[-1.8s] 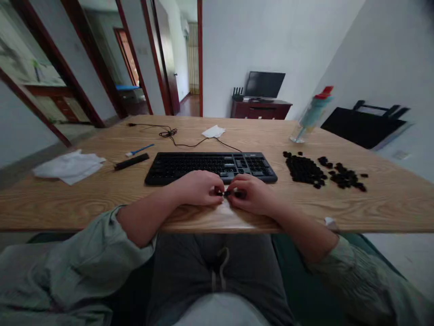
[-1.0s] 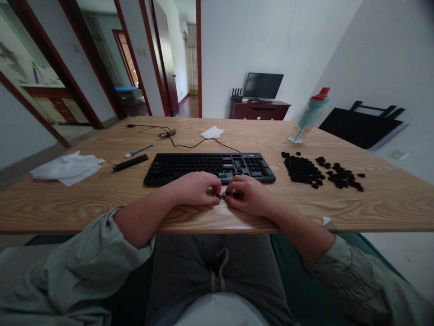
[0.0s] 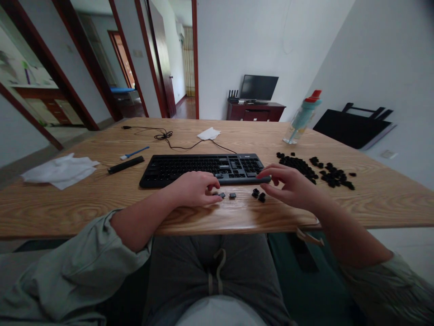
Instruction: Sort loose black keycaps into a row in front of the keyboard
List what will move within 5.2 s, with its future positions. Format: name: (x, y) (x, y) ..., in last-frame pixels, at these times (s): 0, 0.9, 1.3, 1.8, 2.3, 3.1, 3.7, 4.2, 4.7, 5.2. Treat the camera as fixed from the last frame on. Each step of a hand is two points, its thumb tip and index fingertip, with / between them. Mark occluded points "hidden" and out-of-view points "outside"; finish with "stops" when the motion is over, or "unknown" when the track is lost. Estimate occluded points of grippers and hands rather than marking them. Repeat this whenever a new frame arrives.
black keycap: (262, 197) (259, 197) (256, 201) (252, 201) (250, 202) (248, 204) (254, 205) (250, 205) stops
right hand: (262, 187)/(256, 183) (264, 202)/(260, 201) (257, 204)/(256, 204) (254, 199)/(251, 203) (259, 204)/(247, 202) (252, 208)/(244, 206) (256, 210)/(255, 209) (254, 211)/(248, 208) (252, 211)/(245, 207) (255, 210)/(249, 210)

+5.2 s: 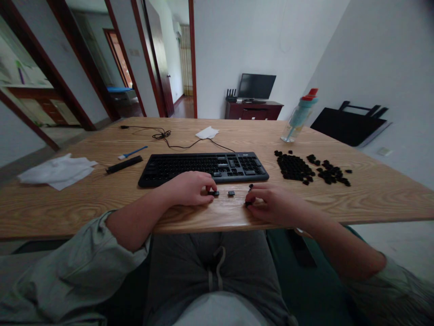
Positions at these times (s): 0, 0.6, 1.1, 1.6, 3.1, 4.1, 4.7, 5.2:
black keycap: (211, 192) hidden hidden hidden hidden hidden (200, 194) (200, 193)
black keycap: (216, 194) (216, 194) (216, 194) hidden (210, 193) (206, 193) stops
black keycap: (248, 204) (225, 194) (224, 193) (217, 195) (215, 196) (225, 194) stops
left hand: (211, 198)/(215, 194) (213, 193)/(214, 189) (211, 195)/(210, 194) (209, 199)/(209, 197) (211, 200)/(212, 196) (203, 196)/(203, 194) (198, 192)/(198, 189) (202, 197)/(205, 193)
right hand: (253, 208)/(247, 207) (226, 197)/(221, 194) (227, 197)/(223, 192) (218, 197)/(215, 194) (219, 199)/(214, 195) (267, 184)/(262, 182) (258, 192)/(256, 190) (257, 193)/(256, 191)

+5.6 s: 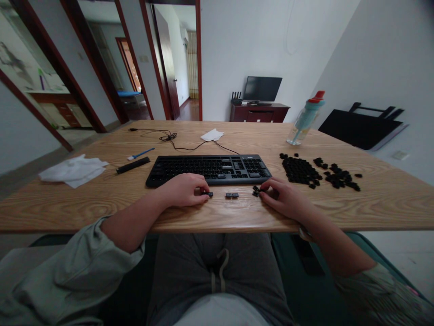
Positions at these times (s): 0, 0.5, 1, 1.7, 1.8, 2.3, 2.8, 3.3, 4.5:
black keycap: (261, 190) (272, 179) (265, 182) hidden hidden hidden hidden hidden hidden
left hand: (207, 198)/(208, 196) (197, 163)/(196, 161) (180, 151)/(179, 151) stops
right hand: (262, 194)/(261, 193) (273, 176)/(270, 179) (266, 178)/(256, 177) (274, 198)/(270, 195) (274, 198)/(271, 197) (259, 200)/(257, 196) (244, 197)/(242, 197) (253, 195)/(249, 191) (255, 193)/(251, 190)

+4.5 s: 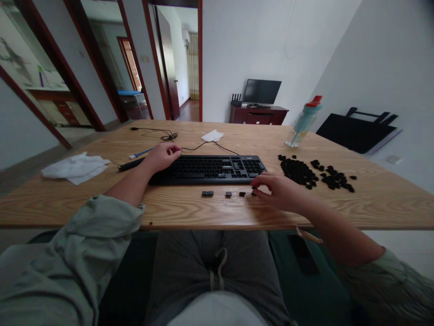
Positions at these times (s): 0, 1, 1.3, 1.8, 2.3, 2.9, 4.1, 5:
black keycap: (254, 193) (240, 186) (234, 179) (221, 187) (227, 189) (218, 178) stops
left hand: (182, 153)/(180, 153) (237, 191)/(244, 185) (234, 185)/(239, 179) (222, 192)/(222, 189) (226, 194)/(226, 191) (218, 181)/(218, 177) stops
right hand: (254, 192)/(250, 189) (240, 182)/(234, 184) (236, 176)/(232, 174) (238, 181)/(237, 178) (245, 192)/(240, 188) (246, 192)/(239, 190) (243, 195)/(240, 192) (256, 191)/(252, 189)

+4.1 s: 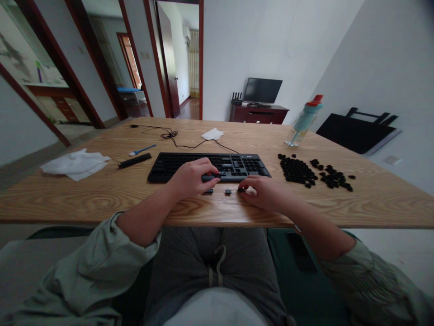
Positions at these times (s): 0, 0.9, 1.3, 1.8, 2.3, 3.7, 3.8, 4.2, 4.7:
black keycap: hidden (255, 187) (260, 185) (256, 188) (258, 190) (254, 189) (250, 186) (228, 192) (229, 192)
right hand: (243, 193)/(240, 190) (256, 189)/(252, 187) (264, 188)/(259, 186) (260, 190)/(255, 190) (263, 194)/(263, 194) (257, 192)/(254, 190) (253, 190)/(249, 188) (224, 194)/(219, 189) (225, 195)/(220, 189)

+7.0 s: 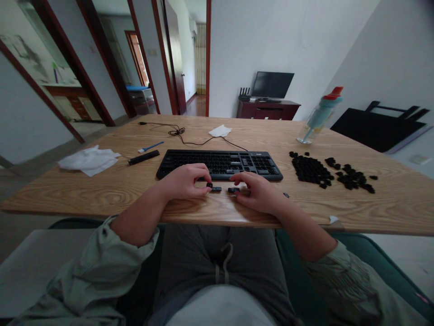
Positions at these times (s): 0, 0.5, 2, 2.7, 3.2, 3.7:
right hand: (238, 195)/(230, 183) (239, 194)/(231, 183) (269, 185)/(261, 177) (254, 198)/(253, 197) (257, 197)/(255, 195) (285, 194)/(278, 195)

